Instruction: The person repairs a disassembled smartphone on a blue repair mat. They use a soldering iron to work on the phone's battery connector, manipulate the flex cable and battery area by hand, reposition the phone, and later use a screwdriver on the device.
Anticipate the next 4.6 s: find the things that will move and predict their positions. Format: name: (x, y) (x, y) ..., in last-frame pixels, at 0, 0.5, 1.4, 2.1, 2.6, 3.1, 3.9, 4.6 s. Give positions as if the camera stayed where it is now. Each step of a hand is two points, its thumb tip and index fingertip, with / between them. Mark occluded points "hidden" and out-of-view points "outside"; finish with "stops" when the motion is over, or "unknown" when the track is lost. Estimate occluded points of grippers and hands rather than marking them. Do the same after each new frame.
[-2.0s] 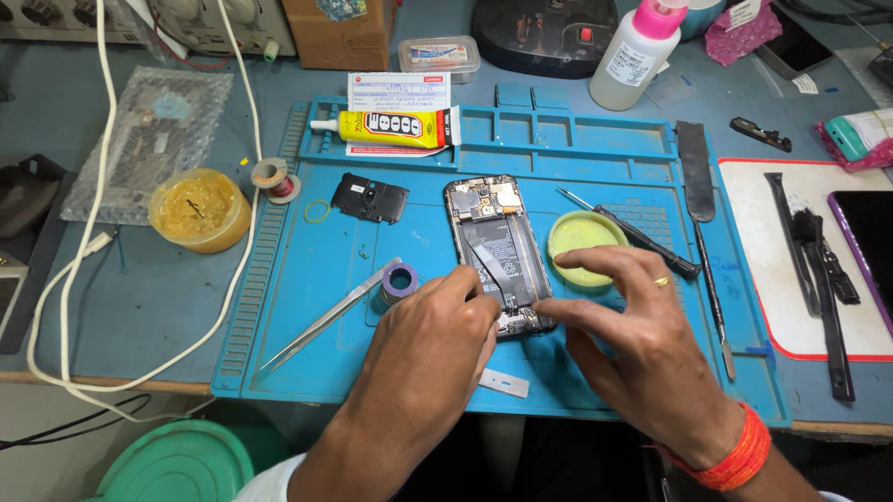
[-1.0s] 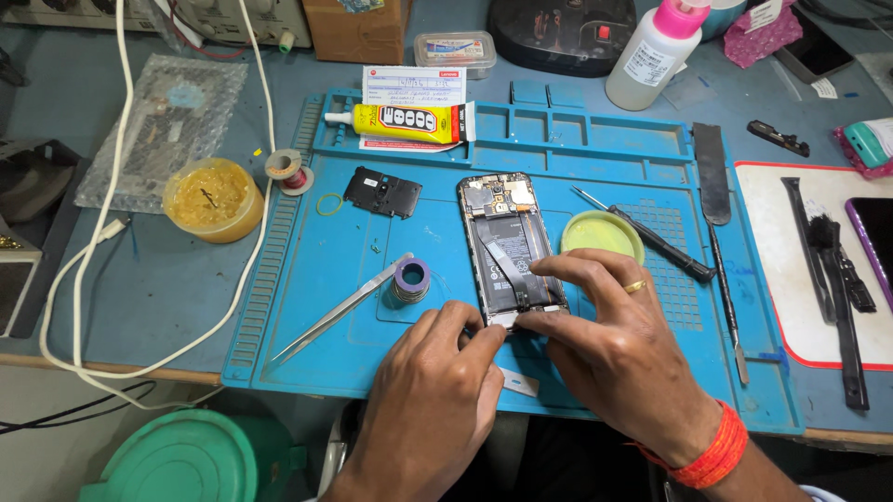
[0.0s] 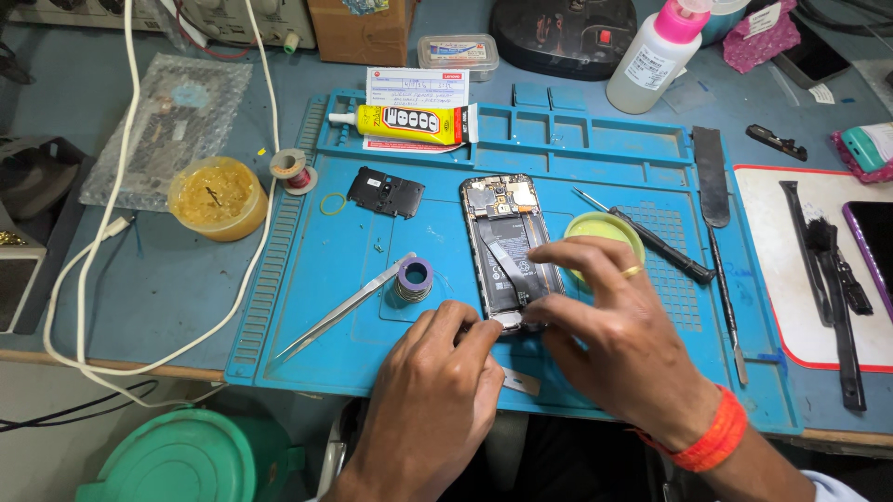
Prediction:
left hand: (492, 365)/(497, 325) (490, 372)/(506, 327) outside outside outside outside outside/(499, 501) outside/(506, 501)
right hand: (551, 331)/(537, 318) (703, 387)/(698, 365) (669, 501)/(682, 496) (714, 468)/(739, 477) (706, 469)/(723, 468) (716, 472)/(730, 477) (712, 469)/(730, 472) (720, 473)/(737, 479)

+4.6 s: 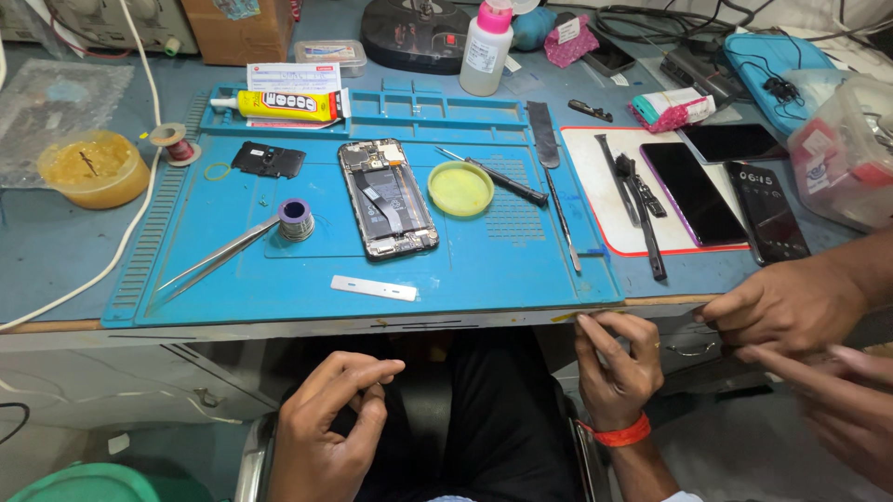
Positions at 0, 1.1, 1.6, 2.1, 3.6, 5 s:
small piece of yellow tape: (564, 318) (567, 316) (567, 316) (566, 316) (567, 317) (582, 319)
left hand: (374, 399)/(398, 364) (374, 394)/(397, 368) (377, 398)/(399, 370) (380, 401)/(405, 370) (494, 388)/(515, 365) (553, 336)/(568, 322)
right hand: (576, 323)/(582, 314) (596, 333)/(608, 327) (592, 323)/(604, 312) (583, 318)/(590, 308) (583, 324)/(588, 316) (578, 331)/(604, 318)

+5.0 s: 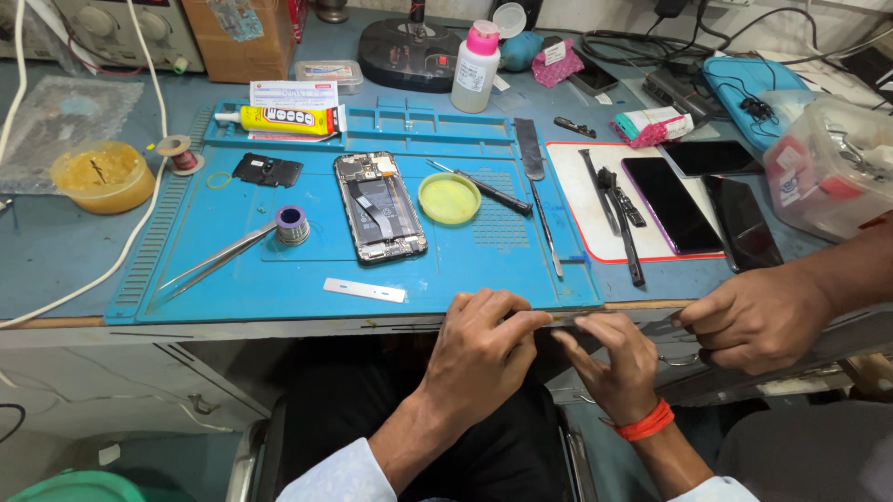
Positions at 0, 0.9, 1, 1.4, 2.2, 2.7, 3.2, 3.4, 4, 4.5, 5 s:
small piece of yellow tape: (561, 322) (555, 319) (556, 318) hidden hidden hidden hidden hidden (453, 256) (401, 229) (389, 202)
left hand: (529, 335)/(543, 321) (528, 336)/(540, 323) (527, 338)/(539, 322) (528, 340)/(543, 320) (526, 339)/(541, 321) (527, 340)/(542, 321) (525, 339)/(539, 321) (523, 334)/(538, 316) (357, 259)/(367, 232) (341, 260)/(343, 234) (369, 268)/(362, 226)
right hand: (557, 333)/(579, 320) (565, 327)/(570, 316) (562, 329)/(571, 318) (564, 326)/(567, 314) (561, 332)/(571, 321) (563, 324)/(568, 312) (558, 341)/(565, 329) (553, 358)/(563, 344) (459, 258)/(458, 252) (404, 223)/(415, 217) (389, 197)/(392, 187)

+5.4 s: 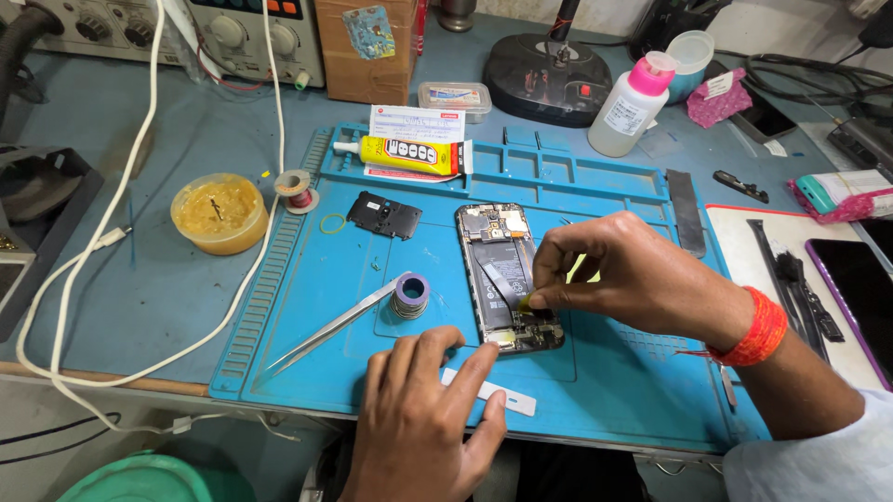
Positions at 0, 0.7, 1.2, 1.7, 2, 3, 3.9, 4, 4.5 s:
small piece of yellow tape: (526, 300) (536, 270) (539, 269) (539, 270) (541, 270) (506, 334) stops
left hand: (497, 398)/(489, 346) (508, 345)/(505, 330) (507, 339)/(506, 331) (509, 338)/(508, 326) (483, 345)/(496, 322) (472, 379)/(504, 346) (470, 378)/(500, 350) stops
right hand: (537, 304)/(537, 290) (554, 270)/(558, 263) (556, 268)/(560, 263) (556, 269)/(560, 264) (559, 269)/(563, 264) (521, 324)/(518, 314) (514, 333)/(506, 312) (515, 333)/(501, 311) (512, 341)/(503, 315)

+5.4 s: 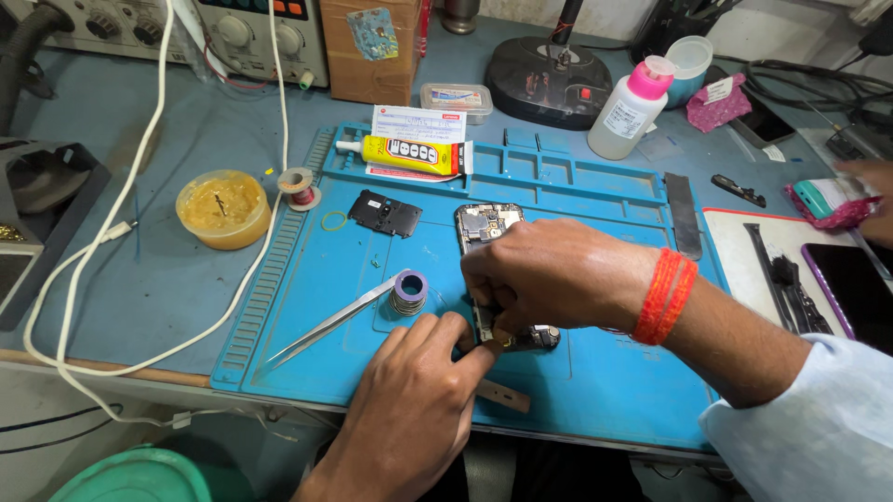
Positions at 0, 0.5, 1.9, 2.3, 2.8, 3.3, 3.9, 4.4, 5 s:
left hand: (461, 382)/(496, 345) (462, 381)/(497, 345) (465, 383)/(499, 347) (468, 391)/(497, 355) (464, 392)/(490, 350) (476, 391)/(496, 352) (483, 395)/(504, 345) (474, 391)/(500, 350) (478, 387)/(499, 347)
right hand: (506, 337)/(494, 300) (499, 331)/(485, 296) (544, 353)/(486, 321) (537, 355)/(486, 322) (568, 387)/(518, 348) (544, 373)/(506, 350) (572, 366)/(547, 343) (572, 363)/(549, 340) (575, 359)/(549, 335)

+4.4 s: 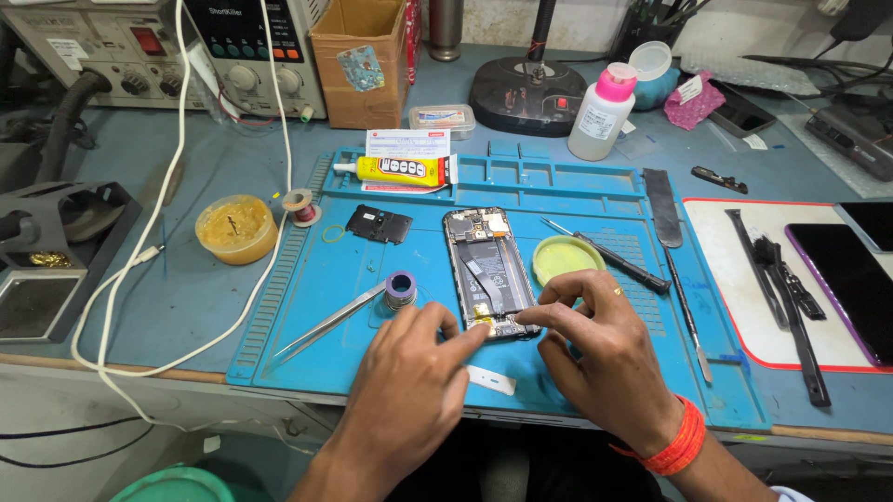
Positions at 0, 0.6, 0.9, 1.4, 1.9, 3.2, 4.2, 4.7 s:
left hand: (460, 369)/(482, 330) (463, 365)/(481, 327) (465, 365)/(482, 318) (468, 369)/(484, 319) (470, 366)/(483, 318) (469, 368)/(487, 322) (469, 360)/(491, 319) (480, 357)/(501, 314)
right hand: (551, 338)/(525, 316) (553, 334)/(525, 312) (552, 332)/(524, 312) (550, 334)/(525, 314) (549, 334)/(523, 312) (536, 336)/(504, 314) (538, 331)/(506, 314) (553, 321)/(519, 301)

